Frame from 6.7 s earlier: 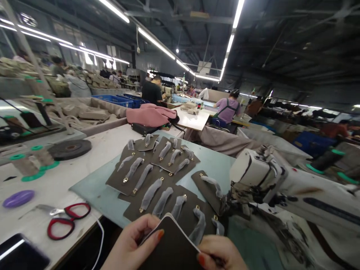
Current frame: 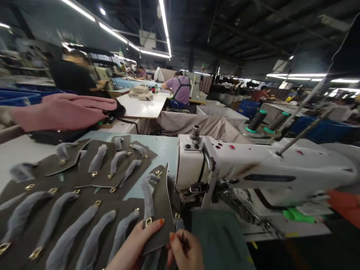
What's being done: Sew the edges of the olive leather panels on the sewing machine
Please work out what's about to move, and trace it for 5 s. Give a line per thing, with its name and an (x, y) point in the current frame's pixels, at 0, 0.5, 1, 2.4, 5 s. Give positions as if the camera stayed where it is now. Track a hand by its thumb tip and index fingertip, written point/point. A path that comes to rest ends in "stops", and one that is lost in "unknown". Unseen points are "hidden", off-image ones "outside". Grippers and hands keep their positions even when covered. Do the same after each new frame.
olive leather panel with wrapped handle: (157, 206) (164, 189) (167, 197) (167, 185) (149, 217)
olive leather panel with wrapped handle: (174, 199) hidden hidden hidden (107, 170)
small thread snips: (184, 243) (189, 216) (191, 213) (190, 212) (192, 243)
right hand: (173, 227)/(170, 246) (180, 207)/(178, 225) (183, 204)/(179, 225) (182, 206)/(175, 215) (192, 244)/(191, 234)

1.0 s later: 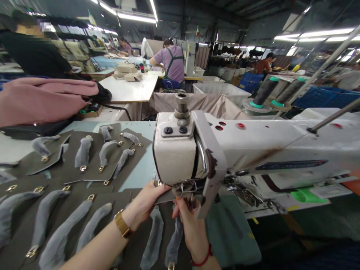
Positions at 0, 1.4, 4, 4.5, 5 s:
olive leather panel with wrapped handle: (162, 189) (161, 176) (142, 213) (135, 217) (143, 216)
olive leather panel with wrapped handle: hidden hidden (72, 171) (56, 223) hidden
small thread snips: (190, 202) (189, 202) (192, 234) (157, 199) (205, 232)
left hand: (173, 184)/(175, 190) (174, 188)/(174, 190) (80, 161)/(89, 144) (39, 216)/(57, 199) (143, 243)/(152, 246)
right hand: (180, 195)/(177, 216) (179, 196)/(173, 206) (191, 237)/(191, 224) (158, 202)/(157, 205) (195, 223)/(196, 233)

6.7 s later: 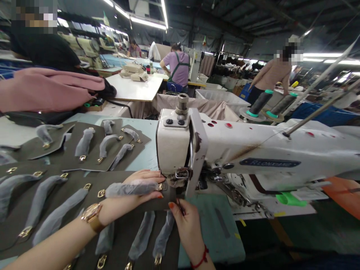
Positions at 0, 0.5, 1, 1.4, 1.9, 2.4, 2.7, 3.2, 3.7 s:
olive leather panel with wrapped handle: (132, 195) (134, 194) (133, 194) (133, 192) (137, 187) (138, 178) (135, 190) (135, 190) (136, 188)
small thread snips: (181, 206) (182, 205) (180, 207) (180, 206) (181, 195) (182, 199) (183, 201) (185, 205) (194, 216)
right hand: (171, 203)/(170, 214) (172, 201)/(166, 214) (171, 202)/(168, 218) (171, 200)/(172, 218) (172, 190)/(173, 208) (172, 186)/(168, 204) (172, 186)/(169, 201) (177, 198)/(171, 208) (186, 210)/(181, 219)

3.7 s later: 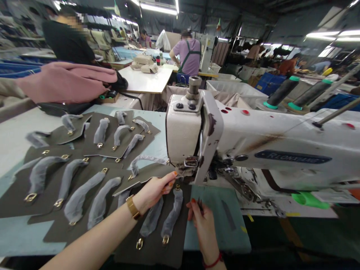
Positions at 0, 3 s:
olive leather panel with wrapped handle: (146, 174) (161, 225)
small thread snips: (200, 206) (190, 209)
left hand: (177, 173)/(171, 185) (164, 197)/(171, 180)
right hand: (193, 199)/(187, 207) (178, 205)/(173, 206)

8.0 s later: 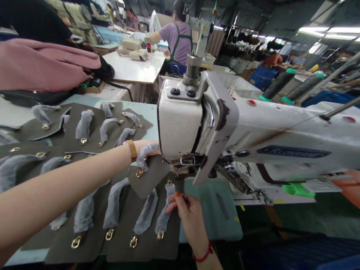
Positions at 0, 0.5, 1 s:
small thread snips: (186, 201) (191, 197) (182, 190)
right hand: (177, 193)/(168, 206) (182, 189)/(174, 200) (173, 184)/(175, 201)

